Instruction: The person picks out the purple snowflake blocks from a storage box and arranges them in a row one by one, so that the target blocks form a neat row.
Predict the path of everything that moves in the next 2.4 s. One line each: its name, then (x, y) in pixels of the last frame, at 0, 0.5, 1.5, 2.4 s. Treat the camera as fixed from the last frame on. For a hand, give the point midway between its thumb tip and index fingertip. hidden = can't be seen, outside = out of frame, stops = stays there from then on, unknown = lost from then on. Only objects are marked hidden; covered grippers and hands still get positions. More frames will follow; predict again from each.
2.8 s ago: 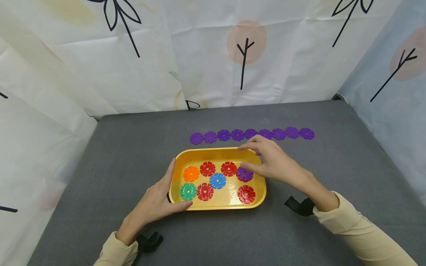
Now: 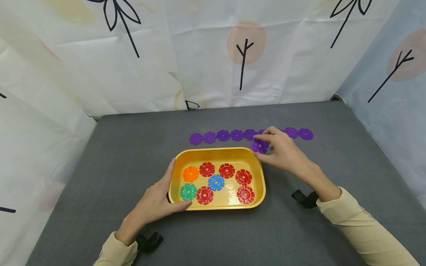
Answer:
purple snowflake block: (260, 146) (293, 141) (324, 136) (321, 133)
right hand: (255, 147) (288, 142) (321, 136) (324, 133)

